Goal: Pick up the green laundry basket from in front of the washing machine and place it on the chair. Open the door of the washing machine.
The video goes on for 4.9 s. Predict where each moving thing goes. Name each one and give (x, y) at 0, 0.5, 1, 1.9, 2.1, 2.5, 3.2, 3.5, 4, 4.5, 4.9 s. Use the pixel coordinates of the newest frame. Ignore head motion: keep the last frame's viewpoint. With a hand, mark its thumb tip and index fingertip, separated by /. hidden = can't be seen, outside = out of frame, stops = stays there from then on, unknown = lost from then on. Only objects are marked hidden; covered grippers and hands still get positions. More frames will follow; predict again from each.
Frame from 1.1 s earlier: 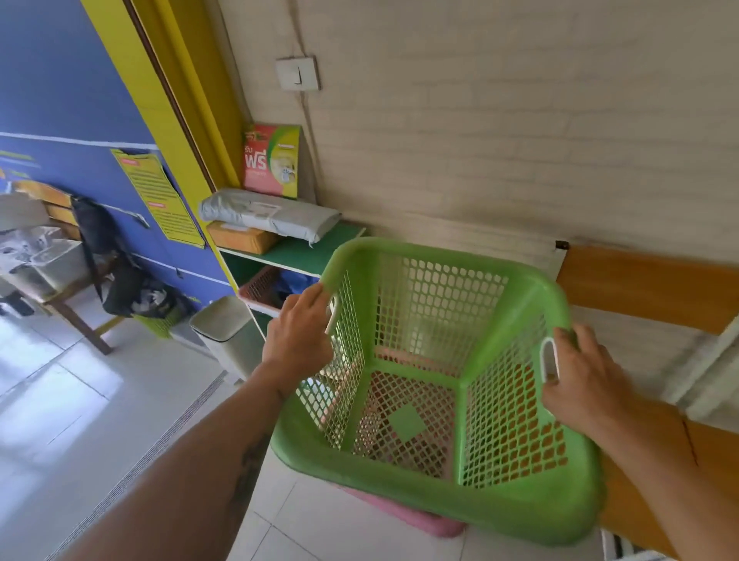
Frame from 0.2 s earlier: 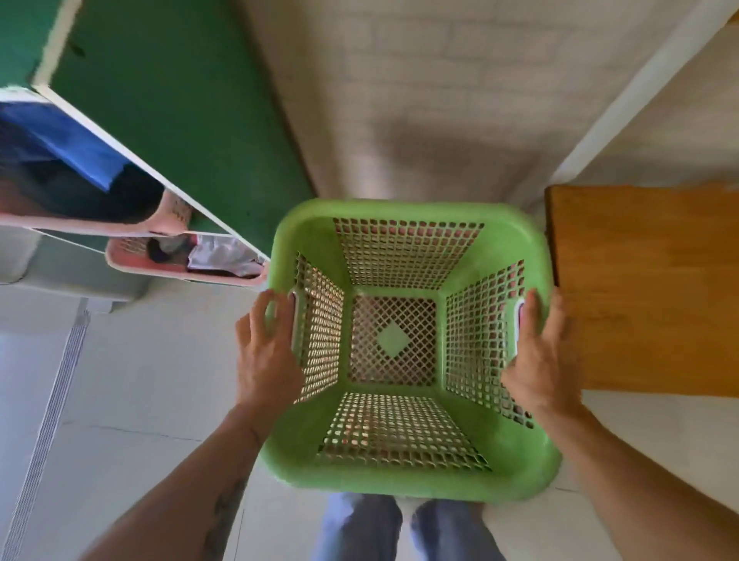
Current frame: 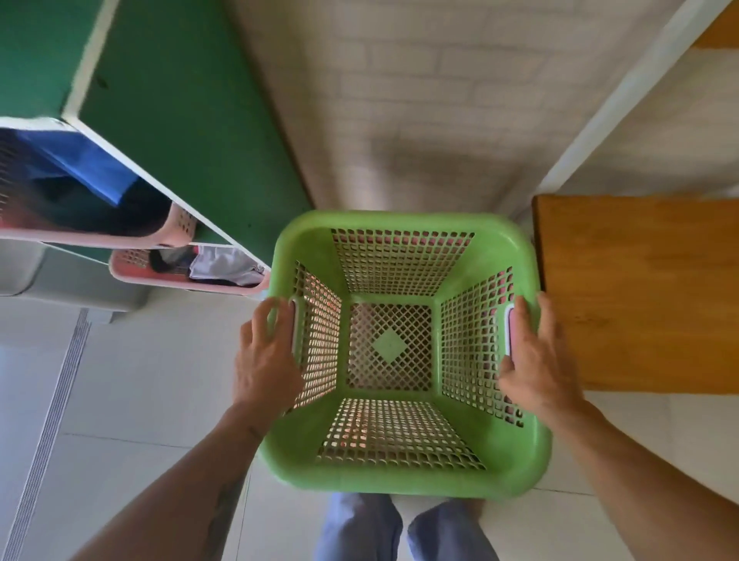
green plastic laundry basket: (401, 350) (449, 438) hidden hidden hidden hidden hidden hidden hidden hidden hidden
left hand: (285, 351)/(290, 305) (476, 276)/(499, 212) unknown
right hand: (502, 366)/(518, 299) outside unknown

